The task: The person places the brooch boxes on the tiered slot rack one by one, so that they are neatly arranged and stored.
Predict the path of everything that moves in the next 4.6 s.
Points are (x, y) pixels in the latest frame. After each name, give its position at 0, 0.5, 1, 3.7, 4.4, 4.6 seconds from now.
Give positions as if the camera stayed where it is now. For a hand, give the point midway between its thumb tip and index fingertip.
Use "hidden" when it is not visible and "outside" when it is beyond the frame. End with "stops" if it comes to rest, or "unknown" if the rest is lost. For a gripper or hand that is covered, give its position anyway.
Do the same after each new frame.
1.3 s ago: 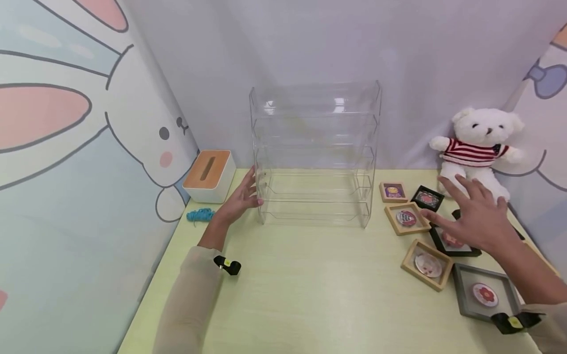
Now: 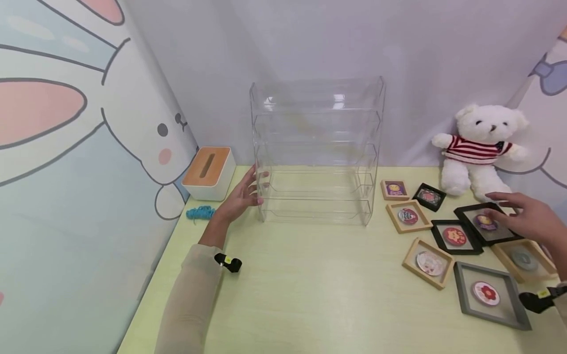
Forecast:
black frame box with purple and yellow brooch: (486, 222) (486, 222) (484, 225) hidden (460, 157) (455, 141)

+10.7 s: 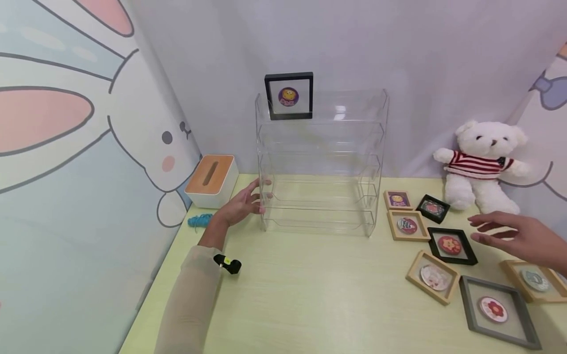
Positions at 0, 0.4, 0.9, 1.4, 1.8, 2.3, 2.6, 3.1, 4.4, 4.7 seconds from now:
gray frame box with red flower brooch: (493, 310) (493, 310) (493, 310) (493, 309) (495, 305) (495, 293) (493, 289) (491, 281) (475, 204) (464, 180)

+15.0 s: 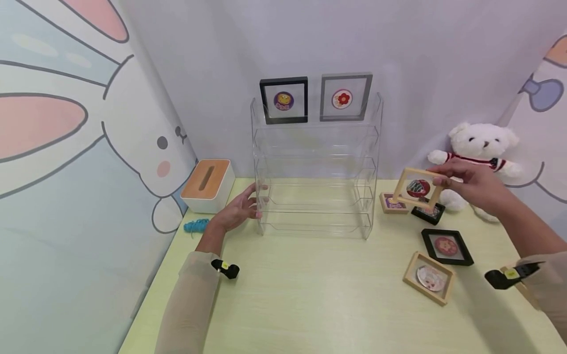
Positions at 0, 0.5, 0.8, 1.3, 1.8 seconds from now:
wooden frame box with red and green striped brooch: (418, 189) (409, 169) (388, 153) (341, 135) hidden
right hand: (439, 177) (430, 156) (407, 139) (354, 119) unknown

